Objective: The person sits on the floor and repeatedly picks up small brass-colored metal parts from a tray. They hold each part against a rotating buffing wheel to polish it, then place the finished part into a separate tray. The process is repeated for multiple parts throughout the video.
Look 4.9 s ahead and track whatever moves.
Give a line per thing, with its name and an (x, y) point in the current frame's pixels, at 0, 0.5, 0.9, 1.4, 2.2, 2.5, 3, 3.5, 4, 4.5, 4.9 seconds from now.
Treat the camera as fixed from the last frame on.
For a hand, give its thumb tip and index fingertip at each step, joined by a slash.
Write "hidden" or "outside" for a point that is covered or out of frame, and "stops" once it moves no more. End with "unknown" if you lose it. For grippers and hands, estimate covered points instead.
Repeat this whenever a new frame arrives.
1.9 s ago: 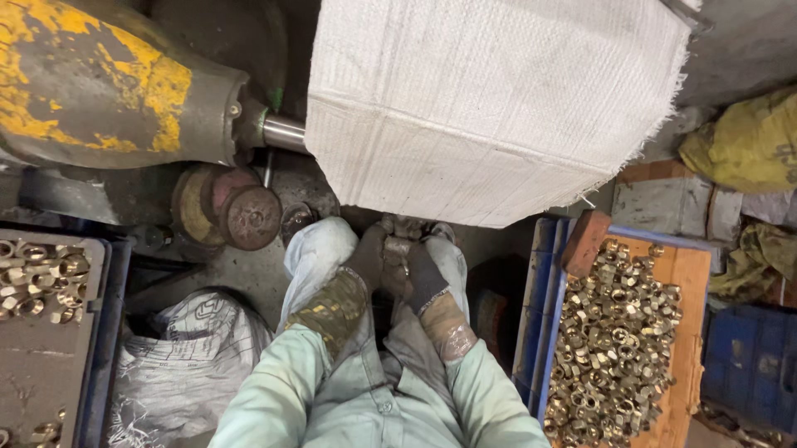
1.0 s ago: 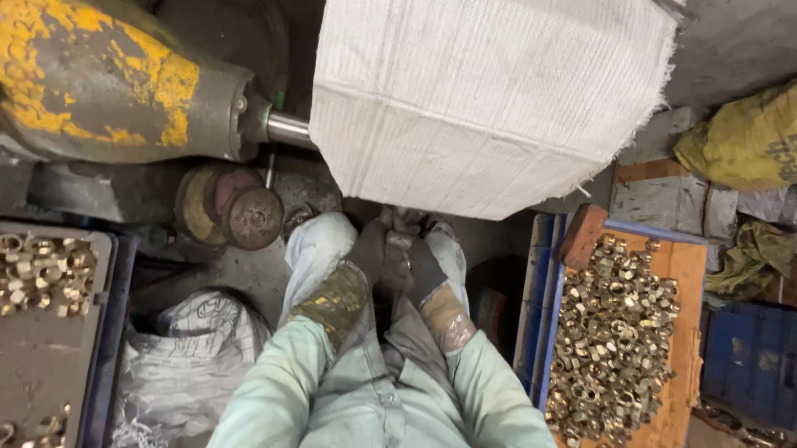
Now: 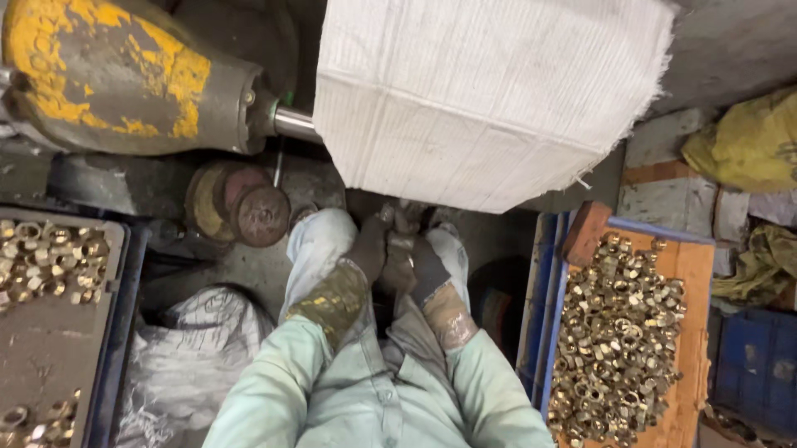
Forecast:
short holding rod: (401, 224) (402, 235) (406, 228) (404, 226) (408, 226) (399, 231) (408, 230) (410, 231) (389, 265) (245, 352) (256, 345)
handful of brass nuts: hidden hidden hidden hidden hidden hidden hidden hidden (355, 242) (148, 348) hidden
left hand: (388, 215)/(404, 227) (389, 217)/(400, 226) (392, 220)/(402, 238) (391, 213)/(400, 226) (396, 218)/(402, 228) (386, 210)/(395, 219) (394, 219)/(402, 237) (396, 219)/(404, 234) (361, 238)/(369, 236) (175, 343)/(169, 329) outside
right hand: (395, 240)/(398, 249) (388, 246)/(389, 244) (400, 239)/(399, 236) (400, 236)/(398, 224) (404, 239)/(408, 246) (388, 239)/(390, 243) (406, 241)/(410, 250) (412, 242)/(411, 251) (391, 290)/(380, 279) (269, 384)/(264, 371) (272, 372)/(270, 363)

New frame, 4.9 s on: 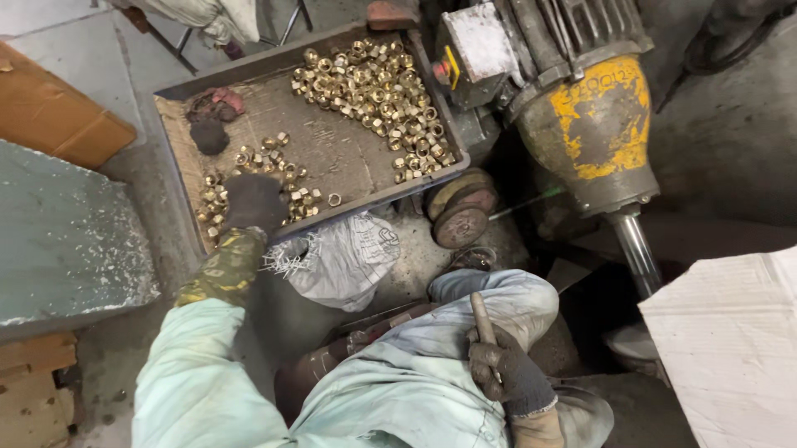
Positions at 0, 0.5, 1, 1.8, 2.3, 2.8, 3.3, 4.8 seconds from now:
short holding rod: (482, 321) (489, 334) (489, 332) (490, 334) (493, 331) (492, 329) (494, 330) (497, 334)
left hand: (283, 191)/(274, 193) (399, 184)/(384, 153) (415, 176)/(397, 137) (408, 173)/(405, 149) (393, 165)/(390, 162) (393, 172)/(402, 149) (403, 166)/(399, 132) (424, 160)/(402, 146)

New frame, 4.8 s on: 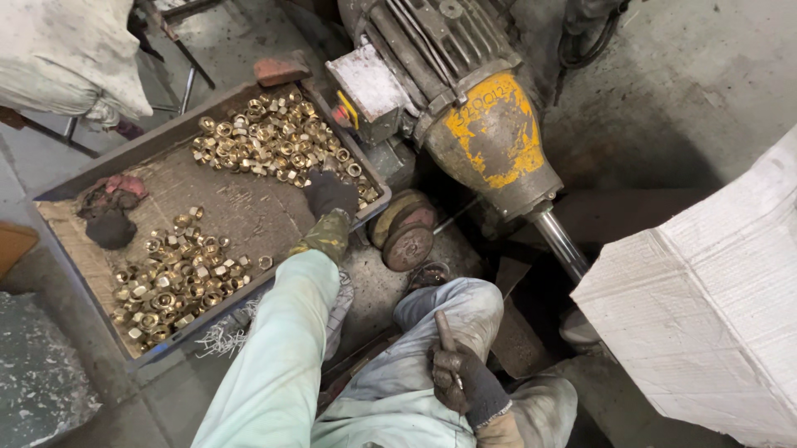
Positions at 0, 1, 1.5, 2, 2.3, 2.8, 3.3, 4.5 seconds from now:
short holding rod: (445, 333) (446, 331) (447, 332) (443, 330) (444, 331) (444, 328) (456, 296) (457, 338)
handful of brass nuts: hidden hidden hidden hidden hidden (323, 191) (342, 224) (430, 326)
left hand: (352, 184)/(329, 175) (363, 201)/(347, 190) (352, 201)/(333, 161) (341, 203)/(348, 189) (339, 201)/(339, 187) (318, 187)/(332, 175) (347, 226)/(352, 213) (435, 317)/(459, 320)
right hand: (439, 357)/(431, 346) (440, 354)/(437, 313) (446, 354)/(438, 316) (442, 354)/(435, 315) (439, 356)/(435, 317) (440, 352)/(439, 313) (430, 318)/(436, 296) (448, 350)/(462, 327)

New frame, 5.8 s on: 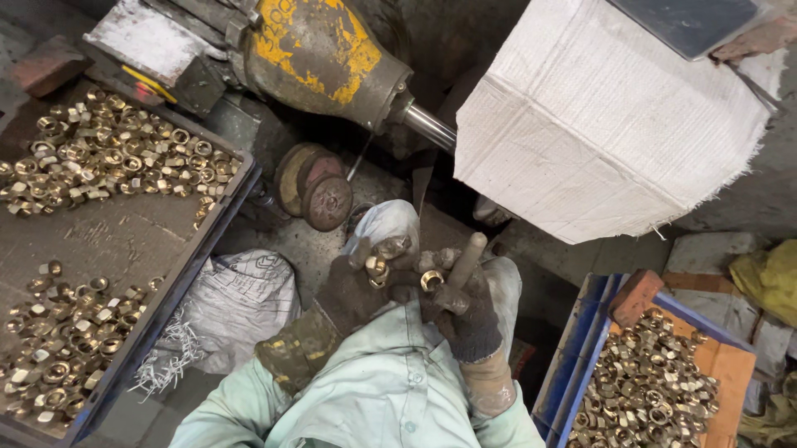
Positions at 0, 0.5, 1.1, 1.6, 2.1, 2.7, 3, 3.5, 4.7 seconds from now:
short holding rod: (466, 263) (502, 290) (507, 304) (495, 302) (466, 294) (468, 317) (473, 323) (455, 344) (446, 335)
reddish polishing compound bar: (635, 297) (635, 297) (635, 297) (635, 297) (635, 297) (635, 297) (635, 297) (635, 297) (470, 247)
handful of brass nuts: (377, 265) (399, 266) (417, 296) (435, 287) (439, 304) (447, 292) (459, 297) (446, 312) (431, 305)
brass hex nut: (431, 281) (463, 305) (470, 313) (466, 300) hidden hidden hidden hidden hidden
left hand: (368, 249)/(390, 256) (391, 262)/(419, 254) (428, 291)/(438, 260) (429, 267)/(448, 255) (455, 298)/(463, 299) (458, 291)/(476, 278) (468, 298)/(482, 284) (450, 321)/(468, 316) (448, 311)/(469, 310)
right hand: (428, 283)/(432, 280) (464, 312)/(462, 284) (454, 320)/(463, 314) (465, 313)/(466, 283) (462, 315)/(471, 276) (461, 335)/(476, 303) (456, 338)/(466, 309) (594, 303)/(605, 306) (471, 235)/(456, 230)

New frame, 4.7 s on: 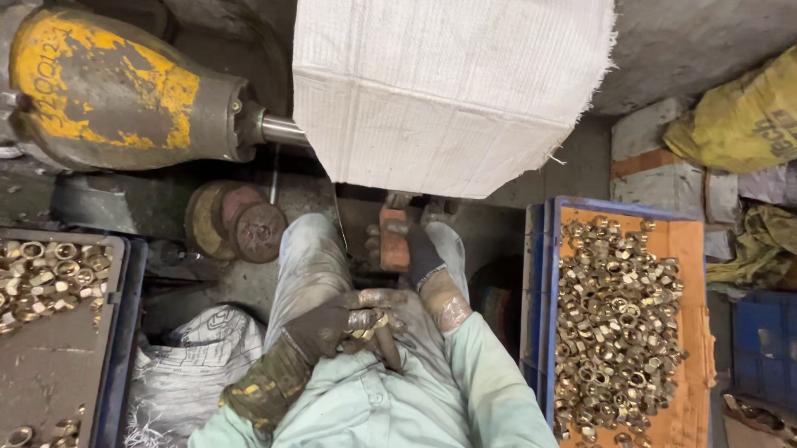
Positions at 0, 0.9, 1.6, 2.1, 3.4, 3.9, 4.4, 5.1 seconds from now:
short holding rod: (387, 347) (398, 315) (407, 300) (395, 286) (395, 241) (393, 225) stops
reddish polishing compound bar: (394, 239) (581, 215) (570, 218) stops
handful of brass nuts: (362, 324) (364, 307) (350, 292) (353, 305) hidden hidden hidden hidden
brass hex nut: hidden hidden (390, 275) (382, 259) hidden hidden hidden hidden
left hand: (378, 325)/(405, 310) (382, 304)/(400, 283) (326, 275)/(352, 244) (357, 294)/(368, 253) (386, 222)/(401, 232) (384, 219)/(395, 223) (387, 227)/(400, 230) (387, 224)/(396, 230)
right hand: (390, 225)/(376, 225) (530, 229)/(553, 220) (409, 325)/(403, 300) (386, 311)/(384, 280) (385, 251)/(384, 249) (384, 235)/(384, 236) stops

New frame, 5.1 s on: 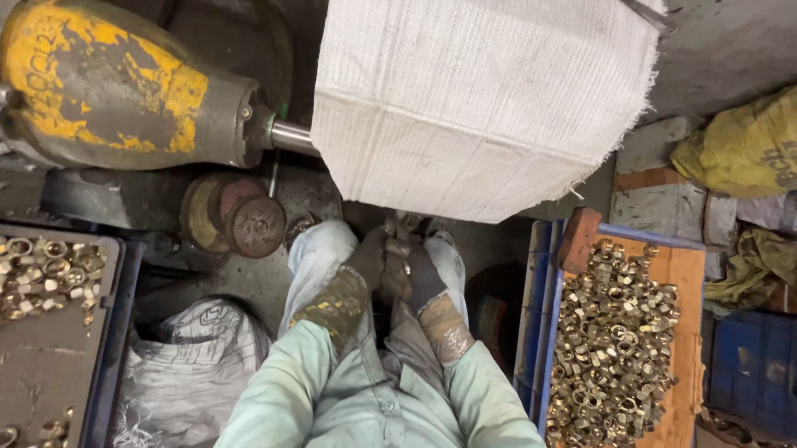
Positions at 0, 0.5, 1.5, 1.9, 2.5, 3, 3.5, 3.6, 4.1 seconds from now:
right hand: (394, 242)/(393, 242) (388, 247)/(385, 238) (406, 243)/(397, 245) (392, 239)/(383, 240) (398, 244)/(396, 250) (413, 239)/(394, 242) (393, 248)/(388, 244) (400, 245)/(394, 245) (391, 247)/(385, 239)

